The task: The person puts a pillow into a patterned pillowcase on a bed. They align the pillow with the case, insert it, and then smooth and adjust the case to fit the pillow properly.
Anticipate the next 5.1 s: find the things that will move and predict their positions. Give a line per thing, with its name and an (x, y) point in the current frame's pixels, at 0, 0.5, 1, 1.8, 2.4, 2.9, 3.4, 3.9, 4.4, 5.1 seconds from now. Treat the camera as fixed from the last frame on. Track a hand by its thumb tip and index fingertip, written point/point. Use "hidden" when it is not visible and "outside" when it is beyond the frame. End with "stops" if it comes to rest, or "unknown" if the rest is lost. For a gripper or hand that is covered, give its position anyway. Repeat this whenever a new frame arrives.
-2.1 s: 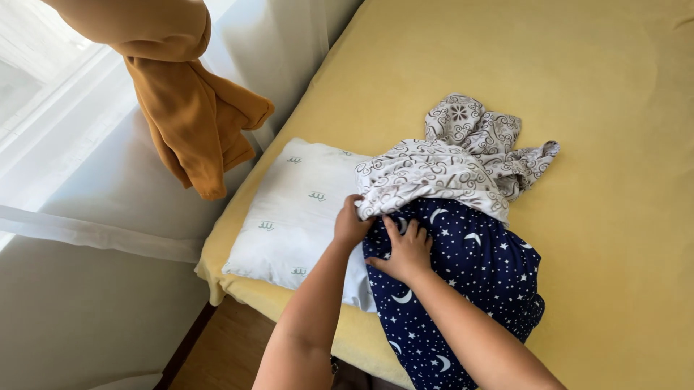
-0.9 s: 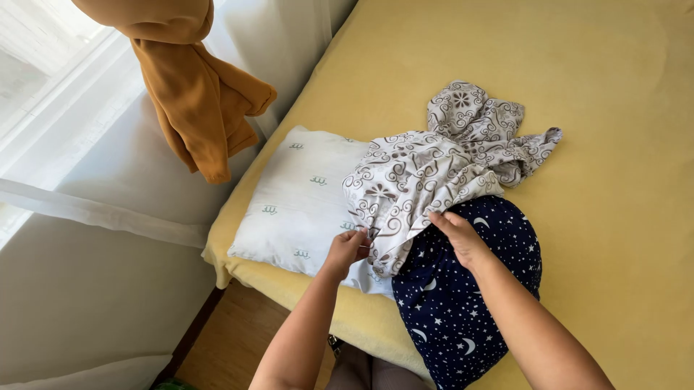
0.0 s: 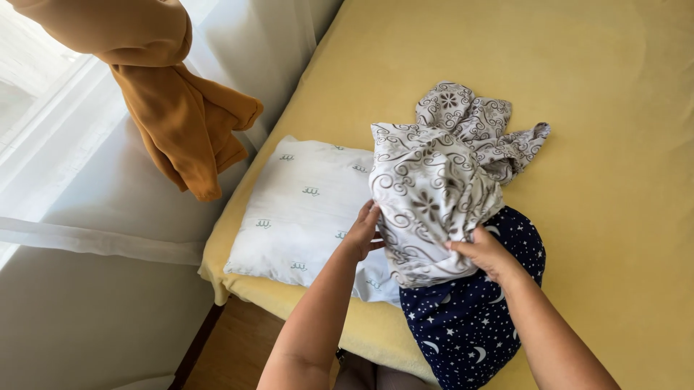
navy pillow with moons and stars: (466, 298) (454, 298) (452, 295) (454, 291) (449, 285) (456, 295) (456, 306) (448, 300) (447, 303) (447, 315)
white pillowcase with brown swirls: (432, 204) (405, 209) (412, 209) (420, 207) (395, 213) (386, 230) (386, 243) (373, 234) (369, 243) (374, 243)
left hand: (376, 202)/(376, 202) (334, 204)/(332, 209) (331, 217)/(346, 211) (364, 230)/(358, 226) (331, 228)/(318, 203) (379, 194)/(361, 157) (343, 220)/(349, 196) (305, 213)/(295, 204) (312, 225)/(307, 208) (324, 230)/(315, 199)
right hand: (449, 244)/(451, 223) (426, 265)/(430, 249) (374, 216)/(383, 200) (405, 230)/(418, 199) (403, 205)/(410, 201) (369, 270)/(373, 268) (426, 192)/(425, 181) (463, 217)/(469, 213) (422, 209)/(419, 196) (412, 173)/(409, 172)

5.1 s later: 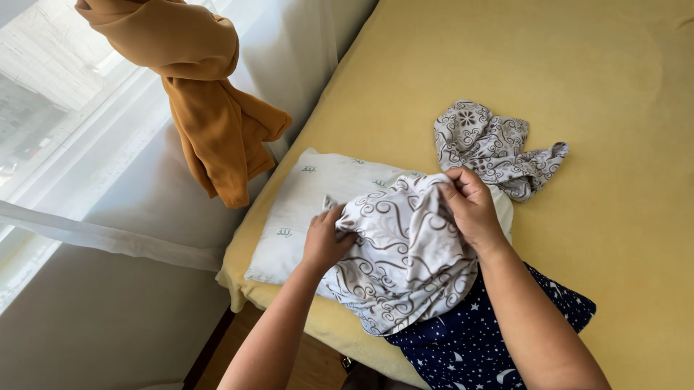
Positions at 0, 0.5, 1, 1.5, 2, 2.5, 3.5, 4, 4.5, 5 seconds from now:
navy pillow with moons and stars: (477, 325) (473, 315) (470, 322) (488, 337) (507, 340) (508, 316) (501, 304) (502, 319) (502, 321) (495, 323)
white pillowcase with brown swirls: (403, 251) (400, 246) (395, 242) (423, 268) (462, 259) (444, 235) (448, 219) (448, 236) (450, 241) (444, 242)
left hand: (353, 236)/(346, 205) (342, 217)/(336, 219) (346, 231)/(347, 222) (415, 242)/(417, 239) (412, 233)/(396, 236) (389, 230)/(386, 236) (387, 232)/(372, 211) (448, 210)/(439, 176) (428, 203)/(421, 200) (410, 249)/(406, 230)
right hand: (444, 184)/(441, 183) (466, 204)/(462, 194) (455, 248)/(456, 217) (457, 217)/(451, 185) (487, 212)/(478, 200) (495, 203)/(501, 164) (516, 236)/(521, 206) (500, 260)/(489, 238) (480, 200)/(475, 188) (484, 195)/(469, 195)

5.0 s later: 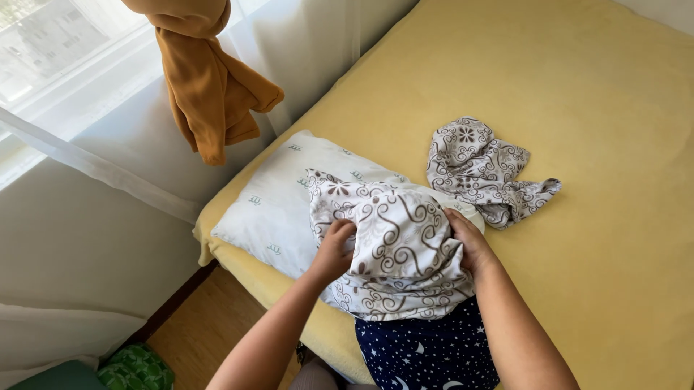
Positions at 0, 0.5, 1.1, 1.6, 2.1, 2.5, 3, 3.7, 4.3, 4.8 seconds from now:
navy pillow with moons and stars: (421, 336) (420, 346) (428, 341) (430, 337) (424, 335) (430, 335) (430, 339) (423, 336) (441, 351) (436, 337)
white pillowcase with brown swirls: (396, 247) (393, 255) (397, 251) (396, 249) (393, 244) (395, 240) (398, 243) (395, 237) (429, 251) (443, 232)
left hand: (360, 245)/(360, 226) (392, 228)/(392, 204) (368, 224)/(364, 219) (335, 201)/(332, 206) (379, 240)/(360, 229) (396, 262)/(398, 258) (396, 279)/(399, 275) (392, 271)/(392, 267) (349, 217)/(354, 211) (354, 240)/(364, 222)
right hand: (447, 211)/(436, 209) (421, 228)/(412, 228) (434, 222)/(443, 221) (430, 222)/(426, 228) (423, 228)/(419, 222) (432, 226)/(426, 218) (435, 212)/(448, 210) (414, 248)/(424, 220) (488, 240)/(497, 210) (401, 243)/(408, 222)

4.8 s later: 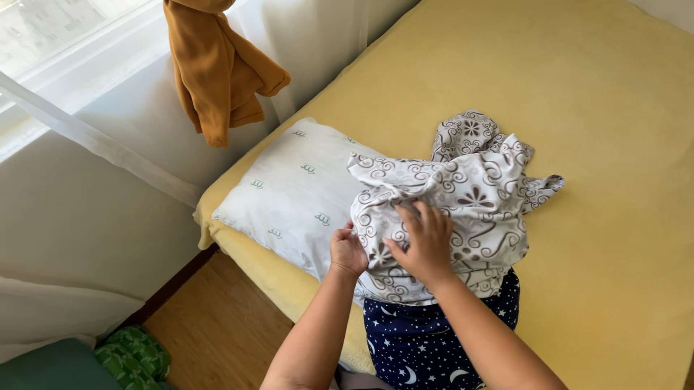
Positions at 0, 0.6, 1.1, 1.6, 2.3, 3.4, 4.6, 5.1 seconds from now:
navy pillow with moons and stars: (434, 325) (435, 319) (430, 321) (433, 321) (433, 315) (433, 314) (436, 316) (438, 310)
white pillowcase with brown swirls: (442, 222) (441, 219) (440, 219) (446, 219) (443, 214) (442, 215) (421, 212) (424, 203)
left hand: (353, 229)/(364, 212) (374, 235)/(374, 240) (376, 228)/(372, 219) (401, 255)/(405, 244) (394, 257)/(389, 251) (379, 230)/(362, 222) (390, 286)/(388, 245) (401, 264)/(391, 236)
right hand: (402, 232)/(409, 211) (425, 222)/(428, 215) (399, 259)/(398, 258) (398, 220)/(409, 202) (399, 227)/(407, 227) (414, 244)/(418, 234) (409, 276)/(407, 241) (409, 247)/(402, 236)

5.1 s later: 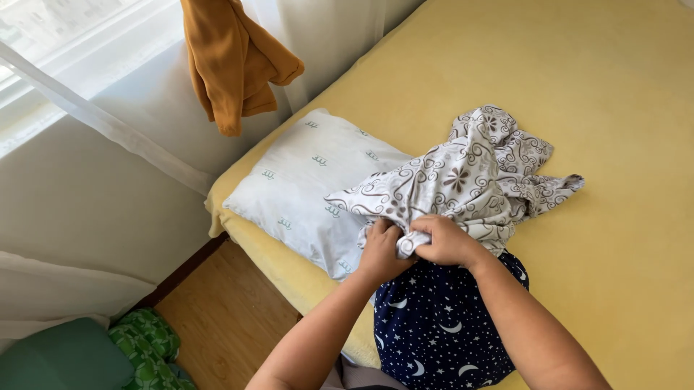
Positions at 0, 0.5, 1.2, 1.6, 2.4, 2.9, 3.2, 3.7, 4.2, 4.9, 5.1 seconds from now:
white pillowcase with brown swirls: (436, 200) (428, 199) (423, 196) (425, 198) (417, 204) (407, 211) (409, 204) (412, 206) (392, 210) (409, 217) (396, 219)
left hand: (409, 260)/(400, 232) (391, 250)/(382, 223) (392, 231)/(377, 206) (397, 216)/(395, 195) (412, 238)/(413, 232) (438, 237)/(437, 216) (406, 234)/(402, 195) (433, 260)/(424, 206) (429, 234)/(431, 217) (476, 262)/(481, 256) (464, 260)/(463, 247)
right hand: (419, 244)/(412, 233) (418, 243)/(419, 232) (391, 242)/(386, 217) (400, 264)/(397, 243) (376, 249)/(378, 234) (405, 237)/(411, 234) (391, 274)/(388, 255) (437, 253)/(443, 226) (411, 268)/(412, 247) (414, 267)/(419, 248) (412, 264)/(418, 245)

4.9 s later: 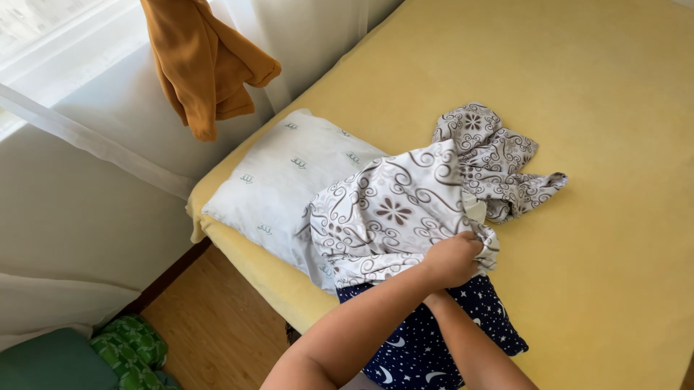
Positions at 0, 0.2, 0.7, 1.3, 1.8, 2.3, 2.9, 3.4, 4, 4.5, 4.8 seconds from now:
navy pillow with moons and stars: (434, 320) (433, 321) (432, 307) (456, 298) (537, 218) (445, 233) (458, 239) (425, 257) (420, 272) (423, 279) (418, 278)
white pillowcase with brown swirls: (396, 217) (384, 219) (389, 210) (392, 197) (413, 101) (335, 186) (340, 203) (312, 214) (305, 214) (316, 209) (317, 207)
left hand: (464, 262)/(469, 256) (452, 260)/(452, 246) (405, 255)/(418, 220) (437, 237)/(452, 203) (407, 216)/(394, 192) (367, 244)/(339, 206) (396, 256)/(394, 247) (352, 298)/(342, 264) (375, 212)/(354, 182) (419, 203)/(408, 195) (402, 237)/(401, 205)
right hand: (404, 266)/(409, 247) (401, 265)/(407, 244) (469, 269)/(492, 244) (480, 253)/(485, 240) (449, 238)/(467, 214) (395, 277)/(395, 254) (408, 233)/(411, 227) (382, 260)/(377, 235) (398, 235)/(412, 207) (391, 230)/(390, 212) (394, 228)/(398, 206)

